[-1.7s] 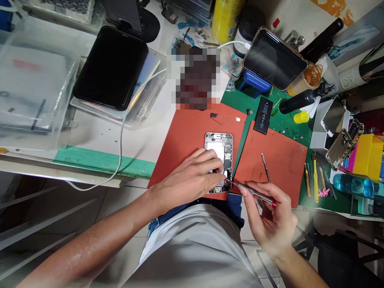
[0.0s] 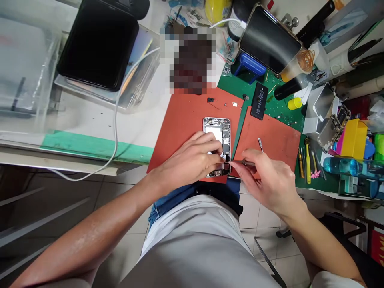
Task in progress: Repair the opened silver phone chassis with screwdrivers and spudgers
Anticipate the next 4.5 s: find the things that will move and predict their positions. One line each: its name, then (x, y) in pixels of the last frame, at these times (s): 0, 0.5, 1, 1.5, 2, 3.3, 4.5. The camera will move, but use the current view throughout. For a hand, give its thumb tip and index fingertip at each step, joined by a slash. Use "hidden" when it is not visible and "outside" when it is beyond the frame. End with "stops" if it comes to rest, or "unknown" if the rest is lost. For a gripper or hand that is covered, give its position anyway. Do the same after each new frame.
silver screwdriver with red cap: (248, 164) (247, 166) (246, 166) (305, 176) (308, 171) (288, 164) (250, 171)
left hand: (224, 163)/(220, 166) (225, 164)/(223, 164) (226, 164)/(222, 165) (222, 164)/(224, 165) (218, 164)/(230, 161) (218, 163)/(232, 158) (223, 165)/(227, 162)
right hand: (235, 164)/(240, 159) (242, 162)/(236, 164) (243, 163)/(234, 165) (301, 172)/(324, 168) (312, 169)/(318, 168) (291, 161)/(298, 159) (250, 169)/(256, 165)

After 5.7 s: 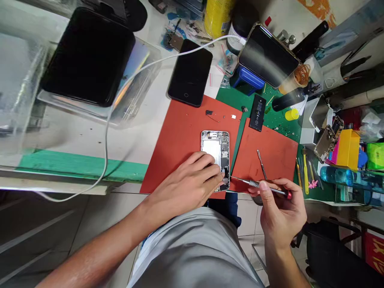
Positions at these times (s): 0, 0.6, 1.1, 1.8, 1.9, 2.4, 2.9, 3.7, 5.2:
silver screwdriver with red cap: (262, 186) (256, 189) (253, 189) (253, 192) (253, 192) (263, 186) (258, 182) (255, 176) (249, 175)
right hand: (261, 184)/(274, 183) (256, 188)/(267, 185) (252, 190)/(264, 185) (246, 196)/(259, 187) (246, 197)/(259, 188) (253, 188)/(268, 179) (250, 185)/(262, 173) (248, 177)/(246, 173) (246, 178)/(244, 178)

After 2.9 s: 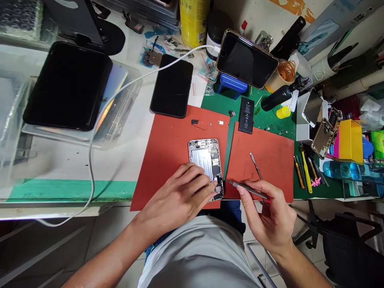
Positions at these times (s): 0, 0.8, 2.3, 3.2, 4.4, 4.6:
silver screwdriver with red cap: (249, 190) (243, 185) (237, 183) stops
left hand: (214, 192)/(217, 187) (211, 191)/(214, 189) (207, 190)/(214, 189) stops
right hand: (242, 192)/(250, 181) (236, 186)/(233, 182) stops

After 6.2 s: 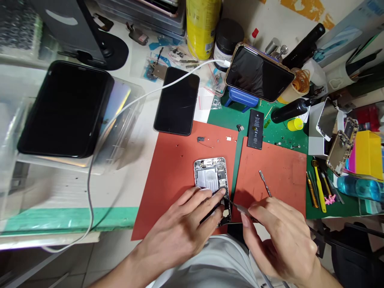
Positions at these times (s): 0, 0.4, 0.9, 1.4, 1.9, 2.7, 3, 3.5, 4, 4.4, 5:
silver screwdriver with red cap: (249, 214) (248, 211) (247, 212) (246, 212) (247, 214) (248, 213) (262, 221) (255, 231) (253, 231) (251, 232) (245, 232)
left hand: (209, 214)/(222, 210) (211, 214)/(222, 210) (211, 214)/(222, 210) (210, 214)/(222, 209) (211, 215)/(222, 210) (215, 216)/(220, 212) (213, 216)/(224, 206) (205, 214)/(224, 206) (208, 214)/(224, 206) (220, 216)/(226, 205) (220, 214)/(223, 210)
right hand: (247, 219)/(246, 221) (247, 216)/(245, 217) (249, 218)/(243, 219) (249, 217)/(243, 220) (249, 218)/(243, 219) (247, 215)/(242, 218) (256, 217)/(255, 223) (252, 223)/(254, 231) (248, 222)/(254, 230) (245, 232)/(242, 236) (244, 232)/(239, 239)

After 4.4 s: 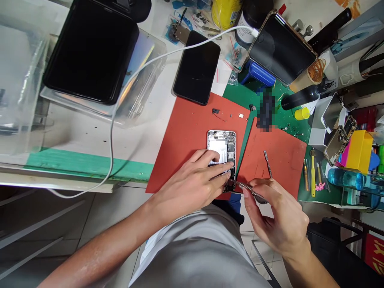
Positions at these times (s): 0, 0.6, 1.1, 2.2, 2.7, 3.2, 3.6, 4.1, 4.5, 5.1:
silver screwdriver with red cap: (255, 192) (250, 192) (250, 193) (251, 200) (250, 202) (248, 202) (248, 202) (280, 214) (312, 191) (291, 171)
left hand: (226, 181)/(231, 174) (226, 180)/(227, 179) (225, 180)/(229, 178) (224, 181)/(229, 179) (224, 181)/(229, 179) (224, 180)/(228, 180) (224, 180)/(228, 180) (227, 181)/(232, 176) (222, 179)/(235, 179) (183, 197)/(200, 195)
right hand: (249, 194)/(248, 193) (248, 193)/(246, 196) (246, 188)/(243, 197) (248, 205)/(247, 205) (245, 200)/(245, 204) (245, 199)/(243, 204) (244, 199)/(241, 202) (262, 203)/(263, 208) (305, 190)/(318, 202) (287, 174)/(290, 175)

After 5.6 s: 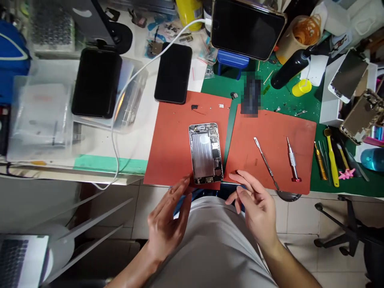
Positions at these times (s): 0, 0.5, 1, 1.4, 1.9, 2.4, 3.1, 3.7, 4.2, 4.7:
opened silver phone chassis: (206, 153) (206, 153) (208, 153) (206, 155) (211, 155) (208, 157) (211, 156) (212, 155) (201, 166) (199, 164)
left hand: (187, 198)/(190, 181) (193, 192)/(197, 179) (191, 194)/(195, 180) (191, 195)/(193, 181) (198, 195)/(194, 180) (196, 193)/(196, 181) (203, 195)/(199, 182) (205, 194)/(197, 180) (209, 182)/(203, 163) (213, 182)/(204, 162)
right hand: (241, 188)/(238, 173) (238, 189)/(235, 171) (233, 188)/(234, 176) (220, 186)/(227, 174) (222, 191)/(230, 180) (221, 191)/(227, 180) (223, 193)/(230, 181) (223, 192)/(229, 181) (218, 196)/(224, 186) (224, 196)/(227, 182)

